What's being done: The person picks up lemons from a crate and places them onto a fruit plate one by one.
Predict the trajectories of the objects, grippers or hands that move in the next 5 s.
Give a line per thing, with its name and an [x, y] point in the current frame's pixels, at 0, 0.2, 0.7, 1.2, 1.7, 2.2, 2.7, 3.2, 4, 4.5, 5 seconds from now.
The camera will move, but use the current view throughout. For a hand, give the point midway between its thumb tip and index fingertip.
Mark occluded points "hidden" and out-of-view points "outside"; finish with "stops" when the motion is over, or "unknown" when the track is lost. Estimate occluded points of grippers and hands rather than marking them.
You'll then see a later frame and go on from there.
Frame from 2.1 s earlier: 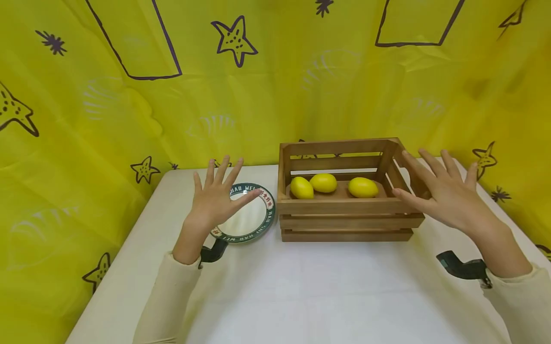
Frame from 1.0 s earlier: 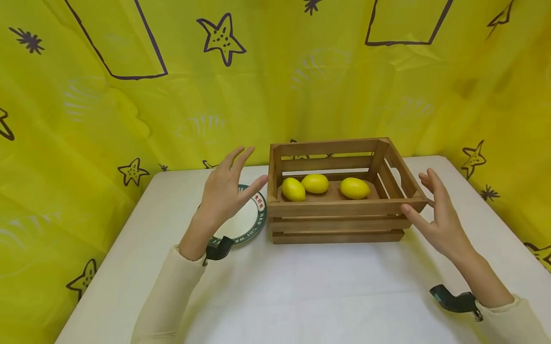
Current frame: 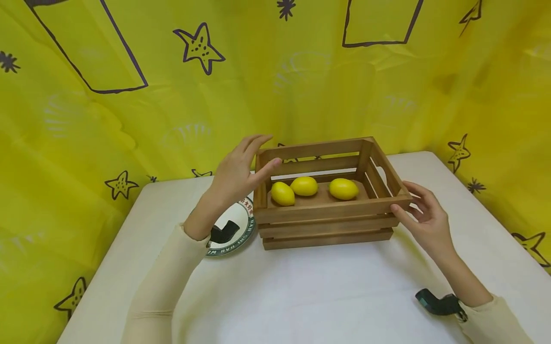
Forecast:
left hand: [279, 149] [287, 146] [307, 138] [321, 130] [332, 128] [349, 129] [369, 138] [374, 162] [356, 180] [353, 186] [350, 192]

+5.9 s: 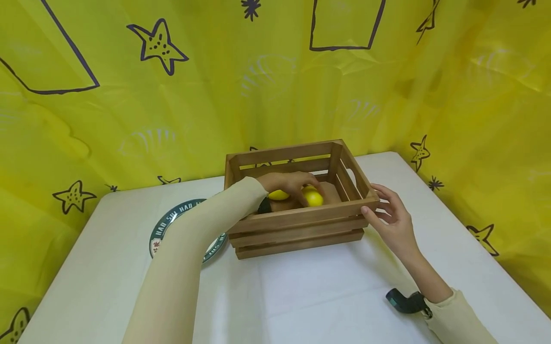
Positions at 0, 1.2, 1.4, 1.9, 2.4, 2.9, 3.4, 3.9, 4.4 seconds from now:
yellow lemon: [312, 198] [313, 196] [314, 194] [317, 187] [321, 172] [323, 164] [327, 155] [325, 146] [313, 143]
left hand: [320, 201] [322, 197] [323, 194] [325, 187] [330, 173] [333, 164] [337, 155] [334, 145] [323, 142]

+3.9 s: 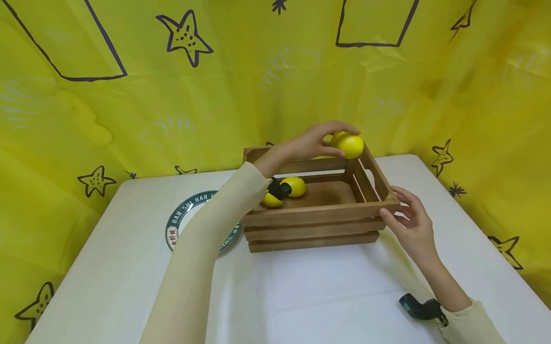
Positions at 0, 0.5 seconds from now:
left hand: [356, 145] [346, 141]

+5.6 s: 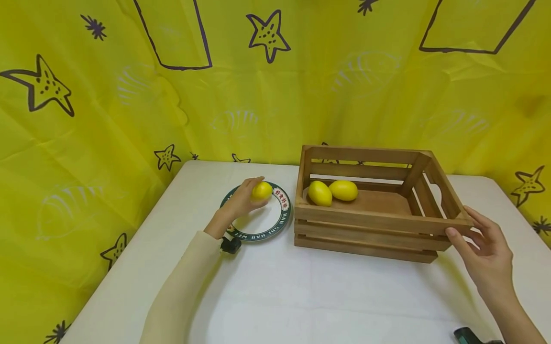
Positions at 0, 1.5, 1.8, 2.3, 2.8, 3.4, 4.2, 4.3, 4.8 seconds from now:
left hand: [269, 190] [274, 176] [279, 172] [298, 164] [317, 159] [342, 150] [362, 146] [364, 144] [381, 142]

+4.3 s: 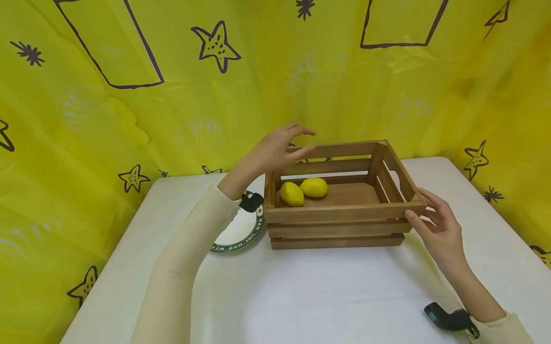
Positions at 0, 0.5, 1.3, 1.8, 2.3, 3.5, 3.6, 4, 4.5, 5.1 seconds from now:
left hand: [319, 143] [334, 139] [341, 143] [344, 160] [333, 179] [324, 191] [324, 192] [323, 193] [324, 191] [329, 188]

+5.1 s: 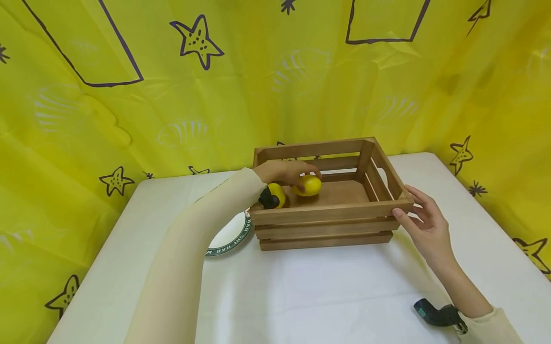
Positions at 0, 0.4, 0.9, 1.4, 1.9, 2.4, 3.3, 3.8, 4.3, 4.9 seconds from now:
yellow lemon: [307, 185] [311, 178] [313, 173] [315, 169] [319, 163] [326, 156] [289, 151] [260, 159] [229, 171] [212, 196]
left hand: [317, 186] [319, 179] [321, 173] [323, 169] [327, 164] [337, 158] [300, 153] [270, 162] [239, 174] [221, 197]

